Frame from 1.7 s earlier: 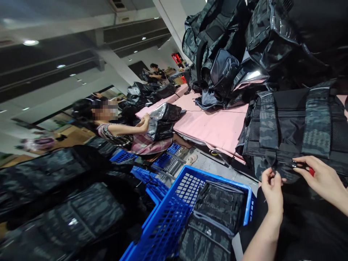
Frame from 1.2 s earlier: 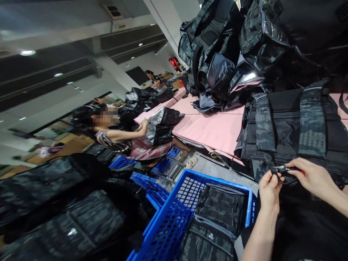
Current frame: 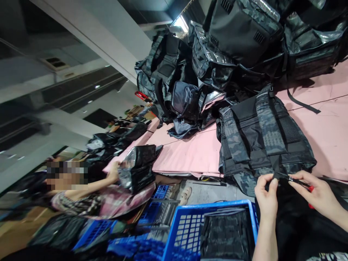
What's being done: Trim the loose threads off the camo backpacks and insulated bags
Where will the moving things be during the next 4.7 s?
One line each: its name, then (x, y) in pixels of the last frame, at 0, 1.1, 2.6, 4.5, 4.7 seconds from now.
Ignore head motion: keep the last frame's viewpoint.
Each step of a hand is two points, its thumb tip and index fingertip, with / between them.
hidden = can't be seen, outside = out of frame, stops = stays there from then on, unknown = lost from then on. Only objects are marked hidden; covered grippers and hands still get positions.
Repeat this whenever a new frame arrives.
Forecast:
black and grey camo backpack: (264, 143) (263, 143) (263, 142) (240, 154) (239, 156)
red-handled thread snips: (302, 184) (299, 184) (289, 176) hidden hidden
left hand: (274, 179)/(276, 178) (274, 179)/(276, 177) (274, 181)/(274, 174) (224, 187)/(225, 185) (240, 196)/(245, 194)
right hand: (290, 185)/(290, 181) (290, 184)/(289, 179) (279, 172)/(279, 175) unknown

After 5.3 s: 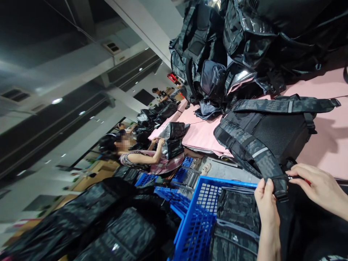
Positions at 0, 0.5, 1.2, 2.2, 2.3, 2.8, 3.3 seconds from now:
black and grey camo backpack: (268, 139) (267, 136) (274, 134) (280, 145) (280, 146) (281, 146) (283, 143)
red-handled thread snips: (302, 178) (336, 138) hidden (340, 175) (341, 175) (343, 174) (345, 173)
left hand: (271, 178)/(276, 179) (263, 177)/(256, 167) (280, 169)/(276, 166) (304, 179)/(303, 182) (304, 180)/(304, 183) (308, 177)/(309, 180) (276, 165)/(284, 161)
right hand: (292, 178)/(289, 177) (317, 131)/(318, 129) unknown

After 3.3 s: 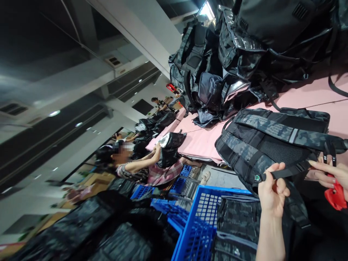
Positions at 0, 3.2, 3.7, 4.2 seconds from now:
black and grey camo backpack: (275, 149) (278, 137) (280, 136) (281, 136)
red-handled thread snips: (332, 174) hidden hidden outside
left hand: (269, 169)/(277, 166) (312, 194)/(311, 197) (318, 200)/(315, 194) (316, 197)/(314, 195)

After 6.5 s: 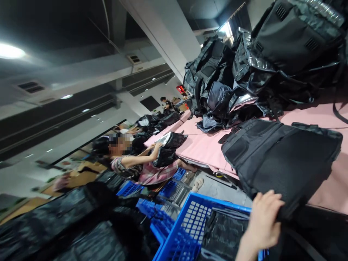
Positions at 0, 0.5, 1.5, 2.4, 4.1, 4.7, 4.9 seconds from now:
black and grey camo backpack: (280, 163) (254, 168) hidden (260, 170) stops
red-handled thread snips: hidden hidden (336, 202) (336, 225) outside outside outside
left hand: (275, 226)/(281, 204) (279, 194)/(273, 175) unknown

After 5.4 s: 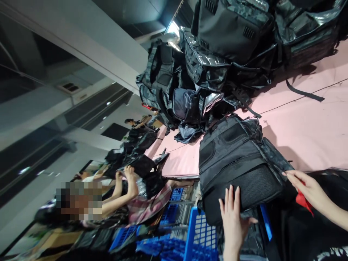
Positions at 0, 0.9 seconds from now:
black and grey camo backpack: (239, 168) (243, 182)
red-handled thread snips: (311, 189) (304, 176)
left hand: (245, 208)/(237, 189) (259, 213)/(255, 200)

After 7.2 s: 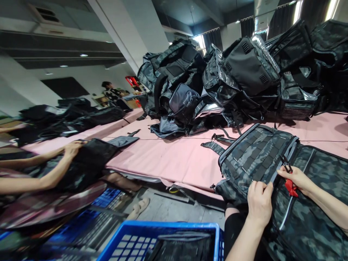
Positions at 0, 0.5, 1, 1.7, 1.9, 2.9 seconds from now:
black and grey camo backpack: (283, 185) (283, 186) (273, 179) (263, 179) (260, 187) (250, 184)
red-handled thread snips: hidden (289, 172) (290, 176) (278, 180) (260, 177) (250, 193)
left hand: (268, 186)/(272, 184) (267, 189)/(270, 187) (244, 186)/(244, 183) (234, 173)/(237, 181) (225, 189)/(229, 194) (227, 203)/(229, 207)

